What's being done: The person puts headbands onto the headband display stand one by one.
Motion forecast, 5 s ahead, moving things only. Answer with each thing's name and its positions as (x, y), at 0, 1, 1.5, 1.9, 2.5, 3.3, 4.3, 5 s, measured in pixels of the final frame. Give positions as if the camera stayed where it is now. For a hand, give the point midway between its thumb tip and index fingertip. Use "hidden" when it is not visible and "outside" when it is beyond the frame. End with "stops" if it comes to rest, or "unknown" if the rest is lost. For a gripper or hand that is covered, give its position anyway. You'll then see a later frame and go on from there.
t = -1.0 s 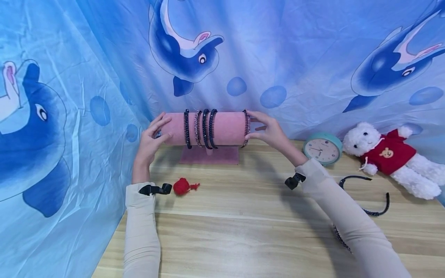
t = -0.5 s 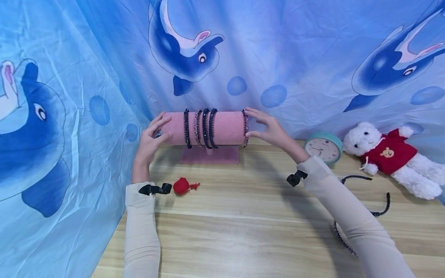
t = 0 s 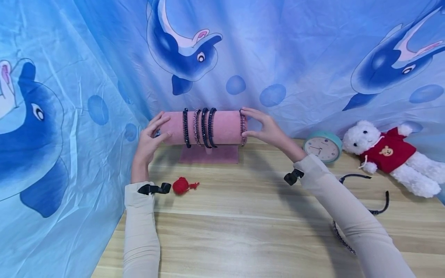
pink rhinestone headband: (243, 127) (231, 127) (225, 127) (222, 127) (218, 127) stops
right hand: (238, 123) (226, 124) (220, 125) (216, 124) (211, 125) (219, 129) (296, 162) (340, 185)

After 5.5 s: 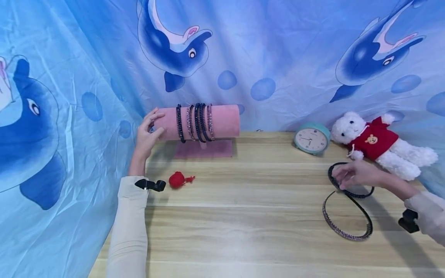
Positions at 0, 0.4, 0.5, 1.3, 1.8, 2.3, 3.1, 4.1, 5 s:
dark blue beaded headband: (343, 188) (341, 187) (341, 186) (338, 176) (346, 164) (340, 158) (306, 145) (265, 120) (246, 116)
right hand: (336, 184) (334, 184) (333, 184) (335, 178) (340, 167) (336, 159) (306, 143) (269, 115) (246, 109)

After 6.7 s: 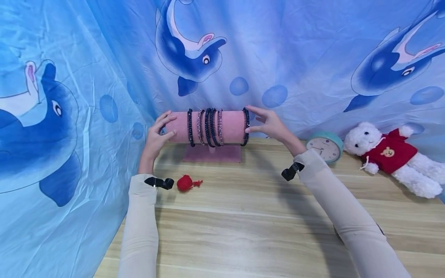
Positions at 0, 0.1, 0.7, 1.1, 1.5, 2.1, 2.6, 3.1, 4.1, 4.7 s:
dark blue beaded headband: (247, 127) (246, 127) (242, 127) (238, 127) (236, 127) (233, 127) (228, 127) stops
right hand: (242, 118) (242, 118) (236, 120) (233, 121) (230, 121) (226, 122) (222, 122) (220, 122) (221, 121) (242, 136)

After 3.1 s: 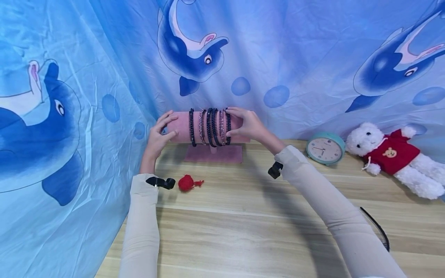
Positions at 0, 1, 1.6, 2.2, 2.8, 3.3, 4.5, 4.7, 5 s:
pink-purple rhinestone headband: (382, 231) (382, 231) (382, 231) (382, 231) (382, 231) (382, 231) (336, 241) (333, 237) (328, 224)
right hand: (222, 122) (222, 121) (244, 136) (284, 167) (316, 205) (330, 227) (316, 218) (315, 212) (316, 202)

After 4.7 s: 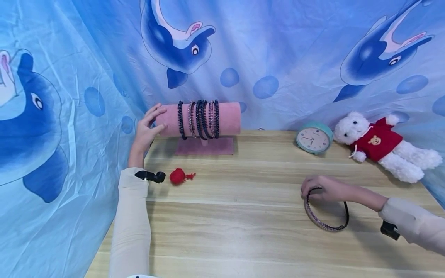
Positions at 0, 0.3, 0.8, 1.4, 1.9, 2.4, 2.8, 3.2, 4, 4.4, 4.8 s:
pink-purple rhinestone headband: (320, 222) (315, 210) (306, 202) (297, 186) (293, 168) (290, 148) (287, 133) (279, 109) (260, 107) (255, 108) (248, 110)
right hand: (304, 200) (304, 190) (306, 180) (312, 176) (310, 164) (307, 149) (304, 136) (292, 116) (266, 114) (259, 112) (249, 112)

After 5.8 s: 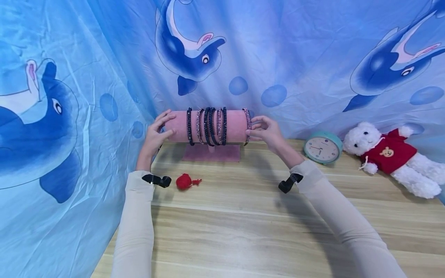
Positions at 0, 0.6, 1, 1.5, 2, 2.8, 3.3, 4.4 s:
pink-purple rhinestone headband: (248, 125) (247, 125) (247, 126) (247, 126) (246, 126) (242, 125) (236, 126) (235, 126)
right hand: (245, 127) (244, 127) (246, 123) (245, 116) (242, 115) (239, 119) (233, 119) (233, 125)

